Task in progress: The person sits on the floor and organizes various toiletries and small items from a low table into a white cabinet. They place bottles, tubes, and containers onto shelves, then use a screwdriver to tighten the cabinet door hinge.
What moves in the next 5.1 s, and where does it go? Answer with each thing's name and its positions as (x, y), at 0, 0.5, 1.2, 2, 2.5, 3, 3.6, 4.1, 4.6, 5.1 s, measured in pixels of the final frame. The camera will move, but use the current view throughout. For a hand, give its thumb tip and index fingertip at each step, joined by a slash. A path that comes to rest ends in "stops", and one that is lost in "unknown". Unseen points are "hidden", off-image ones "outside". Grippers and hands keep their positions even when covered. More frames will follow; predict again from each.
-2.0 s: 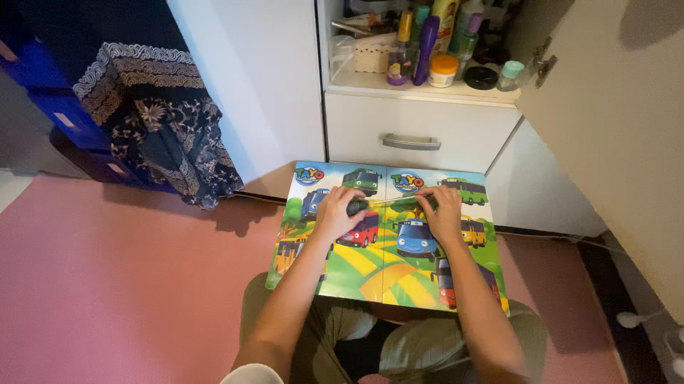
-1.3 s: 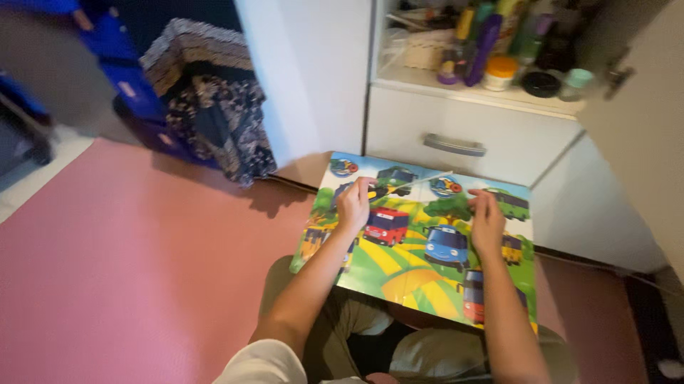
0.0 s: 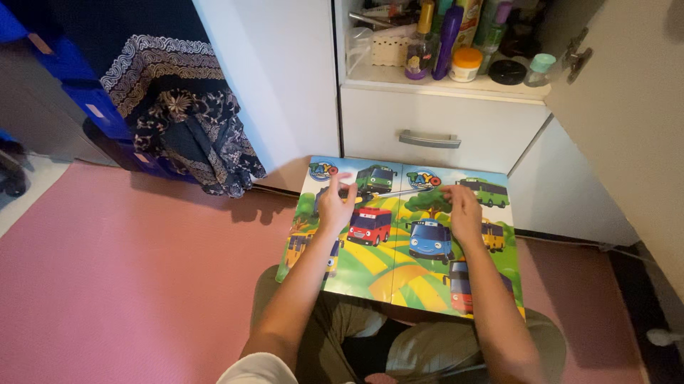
black and yellow screwdriver: (381, 195) (374, 198) (384, 211) (389, 200) (387, 197) (385, 198) (385, 198) (391, 196) (389, 196) (387, 200)
left hand: (353, 184)/(347, 177) (336, 181)/(340, 174) (364, 201)/(358, 186) (362, 203)/(360, 184) (361, 202)/(356, 181) (355, 192)/(356, 184) (357, 194)/(355, 196) (360, 203)/(356, 182) (354, 197)/(354, 183) (354, 193)/(349, 182)
right hand: (457, 189)/(444, 191) (434, 201)/(433, 201) (422, 219)/(424, 208) (428, 207)/(429, 206) (432, 205)/(435, 199) (433, 204)/(436, 203) (440, 199)/(441, 209) (437, 203)/(438, 196) (437, 201)/(438, 205) (439, 199)/(441, 211)

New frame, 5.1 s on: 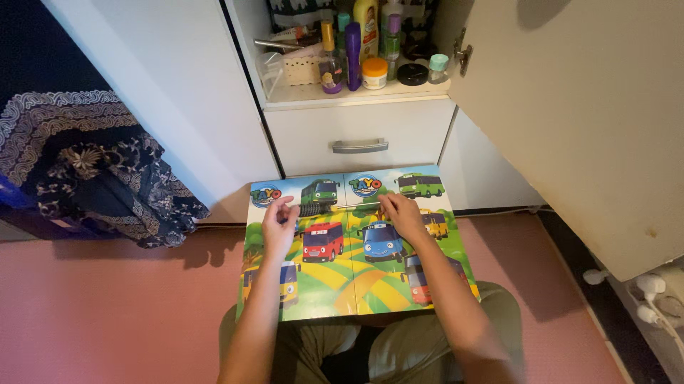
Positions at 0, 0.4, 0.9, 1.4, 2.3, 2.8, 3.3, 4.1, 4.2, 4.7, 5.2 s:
black and yellow screwdriver: (332, 208) (335, 214) (332, 205) (330, 203) (333, 204) (332, 206) (323, 193) (317, 169) (321, 166) (337, 184) (354, 204)
left hand: (299, 208)/(293, 198) (300, 209)/(295, 200) (304, 217)/(292, 194) (297, 206)/(293, 198) (295, 203)/(297, 200) (305, 208)/(303, 203) (285, 200)/(288, 199) (280, 192)/(288, 190) (293, 198)/(298, 191) (344, 257)/(332, 233) (322, 266)/(306, 239)
right hand: (380, 198)/(385, 208) (380, 199)/(382, 201) (376, 201)/(380, 203) (378, 202)/(378, 198) (376, 204)/(377, 200) (379, 199)/(380, 203) (397, 187)/(385, 189) (391, 178)/(385, 186) (373, 185)/(371, 189) (344, 198)/(345, 204) (346, 211)/(351, 213)

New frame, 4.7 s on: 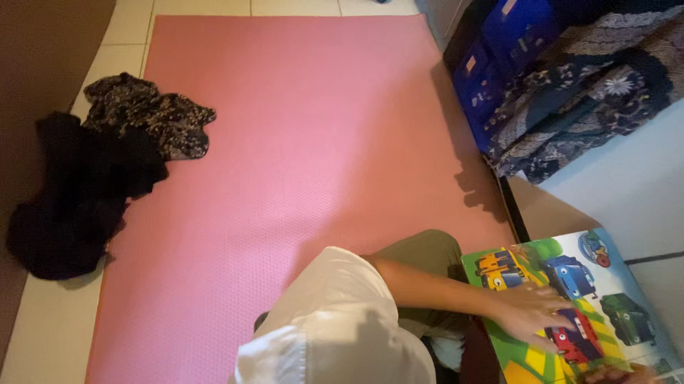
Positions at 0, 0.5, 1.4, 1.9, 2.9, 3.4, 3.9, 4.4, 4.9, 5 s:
black and yellow screwdriver: (653, 328) (640, 360) (639, 377) outside (603, 371) (610, 375) (607, 369) (606, 368) (597, 363) (600, 364)
left hand: (550, 351)/(571, 329) (537, 331)/(556, 301) (520, 321)/(543, 295) outside/(574, 356) outside/(587, 361) outside/(608, 364) (563, 380)/(601, 361) (571, 373)/(593, 360) (569, 372)/(585, 356) (576, 374)/(597, 356)
right hand: (637, 341)/(623, 341) (620, 348)/(618, 354) (615, 365)/(614, 359) outside/(605, 378) (584, 379)/(596, 364) (588, 380)/(604, 364) (580, 371)/(603, 362) (582, 372)/(608, 361) (573, 366)/(593, 362) (574, 366)/(593, 360)

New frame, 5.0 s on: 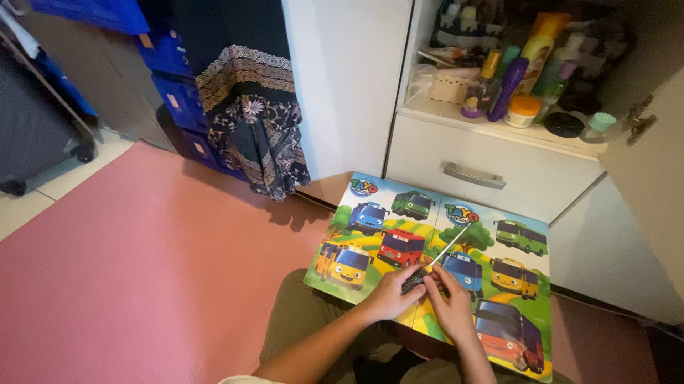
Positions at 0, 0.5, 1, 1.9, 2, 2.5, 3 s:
black and yellow screwdriver: (432, 265) (432, 264) (434, 269) (438, 281) (437, 280) (439, 272) (453, 258)
left hand: (425, 288)/(424, 263) (424, 289)/(423, 265) (425, 293)/(425, 270) (431, 306)/(431, 280) (432, 305)/(430, 279) (432, 293)/(430, 273) (445, 276)/(441, 259)
right hand: (426, 281)/(432, 264) (427, 280)/(432, 264) (429, 286)/(436, 269) (475, 323)/(473, 311) (475, 323)/(473, 313) (476, 314)/(475, 299) (517, 266)/(519, 251)

